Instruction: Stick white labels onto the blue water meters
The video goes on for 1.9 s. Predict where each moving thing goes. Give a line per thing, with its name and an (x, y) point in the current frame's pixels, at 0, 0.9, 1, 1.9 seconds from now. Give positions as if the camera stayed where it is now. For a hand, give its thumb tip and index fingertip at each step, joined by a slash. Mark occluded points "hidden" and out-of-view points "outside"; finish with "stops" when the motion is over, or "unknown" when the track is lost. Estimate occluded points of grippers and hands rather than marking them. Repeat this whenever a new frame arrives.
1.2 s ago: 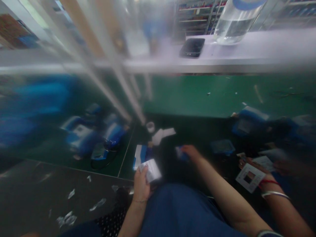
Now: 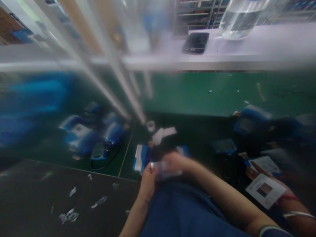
white label sheet: (165, 169) (188, 132) (188, 132) hidden
long white backing paper strip: (163, 134) (163, 135) (161, 134) (161, 144)
left hand: (160, 166)/(158, 165) (155, 164)/(155, 165) (157, 162)/(155, 162) (159, 159)/(161, 154)
right hand: (166, 168)/(164, 163) (167, 133)/(169, 131) (165, 131)/(166, 131) (163, 125)/(162, 128)

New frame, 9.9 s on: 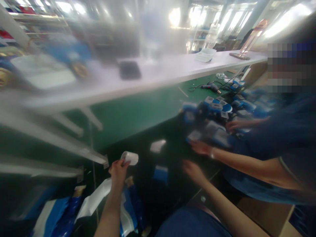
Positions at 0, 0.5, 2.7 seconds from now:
white label roll: (130, 158) (159, 164) (124, 162)
left hand: (131, 162)/(131, 161) (157, 173)/(157, 169) (159, 181)/(157, 161)
right hand: (184, 168)/(183, 162) (172, 169)/(169, 164) (170, 167)/(169, 167)

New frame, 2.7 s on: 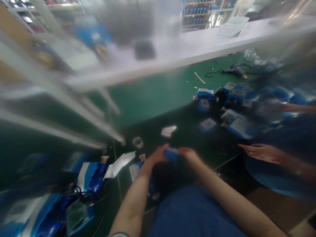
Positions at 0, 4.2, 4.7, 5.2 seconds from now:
open blue module with green circuit board: (79, 216) (79, 216) (85, 216) (90, 216)
small blue meter module with cable: (75, 162) (75, 162) (75, 162) (73, 172)
left hand: (168, 162)/(168, 145) (146, 188)/(144, 185) unknown

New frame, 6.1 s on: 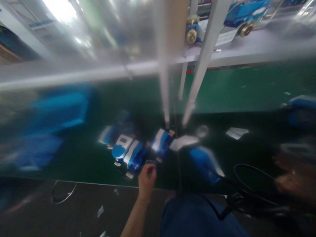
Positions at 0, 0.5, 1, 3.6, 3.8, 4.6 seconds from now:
white label roll: (202, 131) (202, 131) (202, 131) hidden (205, 144) (205, 158)
blue and white water meter: (161, 142) (162, 143) (180, 166) (191, 152) (211, 158) (211, 158)
left hand: (155, 166)/(153, 159) (165, 141)/(154, 133) (176, 161)/(165, 159) (190, 154)/(175, 143) (200, 153)/(182, 141) (197, 161)/(190, 149)

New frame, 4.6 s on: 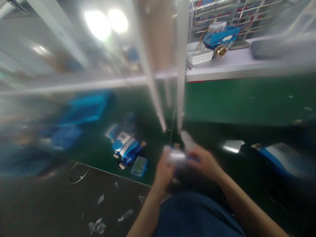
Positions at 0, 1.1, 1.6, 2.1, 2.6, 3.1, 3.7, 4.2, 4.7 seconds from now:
white label roll: (177, 158) (176, 154) (176, 154) (176, 155) (172, 156) (171, 162) (159, 163) stops
left hand: (174, 162)/(171, 150) (176, 162)/(166, 147) (175, 163)/(165, 149) (176, 163)/(171, 151) (174, 163)/(170, 150) (174, 164)/(174, 159) (160, 166)/(159, 160) stops

